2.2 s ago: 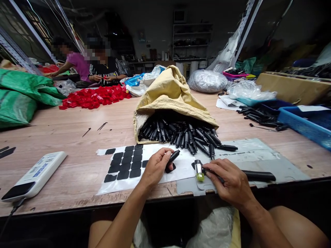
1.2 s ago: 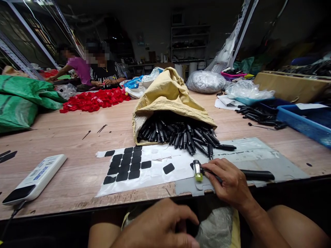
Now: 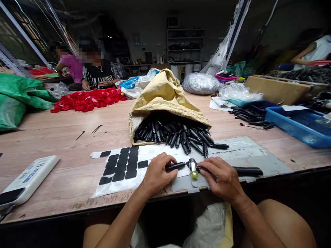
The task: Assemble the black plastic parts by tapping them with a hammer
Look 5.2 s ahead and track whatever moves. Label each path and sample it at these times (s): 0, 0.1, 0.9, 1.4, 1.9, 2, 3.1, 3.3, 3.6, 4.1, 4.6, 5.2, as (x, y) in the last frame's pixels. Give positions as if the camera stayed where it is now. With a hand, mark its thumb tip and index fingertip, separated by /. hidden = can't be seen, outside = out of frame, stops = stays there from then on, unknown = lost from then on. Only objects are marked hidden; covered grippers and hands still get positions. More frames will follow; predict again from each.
hammer with yellow tip and black handle: (224, 171) (224, 171) (216, 178) (221, 175) (222, 173) (222, 173) (221, 172) (221, 172) (223, 172) (223, 172) (224, 174) (223, 181)
black plastic pen-shaped part: (175, 167) (175, 167) (175, 167) (173, 159) (166, 156) (165, 156) hidden hidden hidden hidden hidden hidden
black plastic pen-shaped part: hidden hidden hidden hidden hidden hidden hidden hidden hidden (186, 142) (176, 163) (176, 165)
left hand: (174, 170)/(177, 166) (176, 170)/(177, 166) (176, 170)/(178, 167) (172, 156)/(174, 165) (163, 151)/(170, 160) (163, 151)/(170, 160) (173, 225)/(173, 227) (190, 233)/(189, 235) (191, 147)/(189, 148) (186, 145)/(183, 144) (174, 167)/(175, 163) (175, 170)/(177, 165)
right hand: (203, 170)/(199, 165) (205, 169)/(199, 165) (193, 165)/(186, 159) (200, 164)/(195, 159) (198, 167)/(194, 162) (198, 167)/(194, 162) (198, 166)/(194, 162) (198, 166)/(194, 162) (199, 166)/(195, 162) (198, 166)/(195, 162) (201, 167)/(197, 163) (199, 163)/(194, 158)

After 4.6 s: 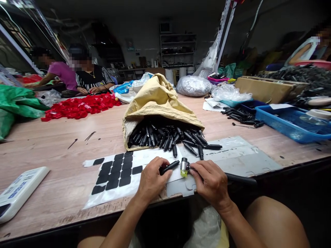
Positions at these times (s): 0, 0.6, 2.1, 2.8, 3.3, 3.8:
hammer with yellow tip and black handle: (216, 174) (215, 182) (215, 184) (227, 181) (224, 176) (224, 175)
left hand: (169, 170)/(169, 166) (169, 173)/(171, 169) (174, 171)/(175, 170) (173, 167)/(174, 169) (169, 161)/(165, 174) (171, 171)/(174, 171)
right hand: (194, 169)/(190, 165) (192, 165)/(186, 160) (190, 166)/(184, 162) (201, 160)/(196, 155) (184, 165)/(180, 157) (179, 170)/(177, 168)

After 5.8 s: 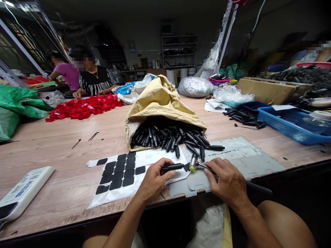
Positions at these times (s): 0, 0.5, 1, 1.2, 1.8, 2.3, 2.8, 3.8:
hammer with yellow tip and black handle: (229, 177) (229, 177) (229, 177) (228, 177) (228, 177) (228, 177) (221, 185) (225, 180)
black plastic pen-shaped part: (177, 151) (177, 151) (177, 151) (177, 151) (184, 164) (178, 169) stops
left hand: (176, 172)/(175, 166) (177, 177)/(177, 170) (170, 242)/(173, 235) (183, 222)/(190, 216) (184, 168)/(183, 165) (178, 173)/(179, 168) stops
right hand: (208, 169)/(206, 165) (208, 169)/(206, 165) (208, 169)/(205, 166) (208, 169)/(205, 166) (208, 169)/(205, 166) (209, 168)/(207, 167) (199, 170)/(193, 160) (204, 166)/(196, 155)

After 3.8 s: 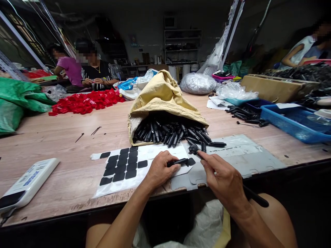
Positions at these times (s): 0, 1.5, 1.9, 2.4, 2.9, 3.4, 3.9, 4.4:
black plastic pen-shaped part: (204, 147) (204, 147) (204, 147) (197, 147) (189, 147) (176, 164) stops
left hand: (179, 165)/(180, 163) (175, 216)/(174, 219) (192, 210)/(193, 212) (207, 147)/(203, 148) (190, 151)/(187, 150) (179, 169)/(176, 164) stops
right hand: (205, 161)/(198, 151) (203, 161)/(196, 154) (204, 161)/(198, 156) (206, 165)/(200, 159) (205, 163)/(198, 157) stops

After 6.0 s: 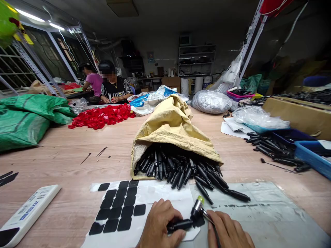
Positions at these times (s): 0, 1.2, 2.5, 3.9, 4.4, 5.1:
hammer with yellow tip and black handle: hidden (231, 236) outside outside outside outside

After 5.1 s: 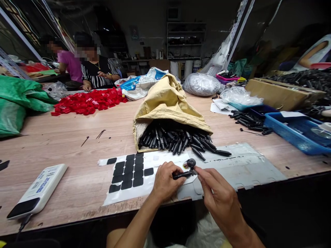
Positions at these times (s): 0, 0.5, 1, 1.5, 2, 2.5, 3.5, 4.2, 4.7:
hammer with yellow tip and black handle: (221, 197) (227, 199) (237, 186) (231, 179) stops
black plastic pen-shaped part: (182, 175) (182, 175) (182, 176) (182, 176) (200, 223) hidden hidden hidden hidden
black plastic pen-shaped part: hidden hidden hidden hidden hidden hidden (157, 143) (179, 169) (180, 171)
left hand: (183, 178)/(183, 175) (183, 179)/(183, 175) (181, 179)/(182, 175) (182, 180)/(182, 175) (201, 227)/(200, 224) (190, 239)/(189, 232) (161, 146)/(159, 149) (177, 173)/(177, 171) (181, 174)/(180, 170)
right hand: (203, 180)/(194, 168) (208, 182)/(198, 170) (215, 171)/(208, 164) (211, 169)/(206, 163) stops

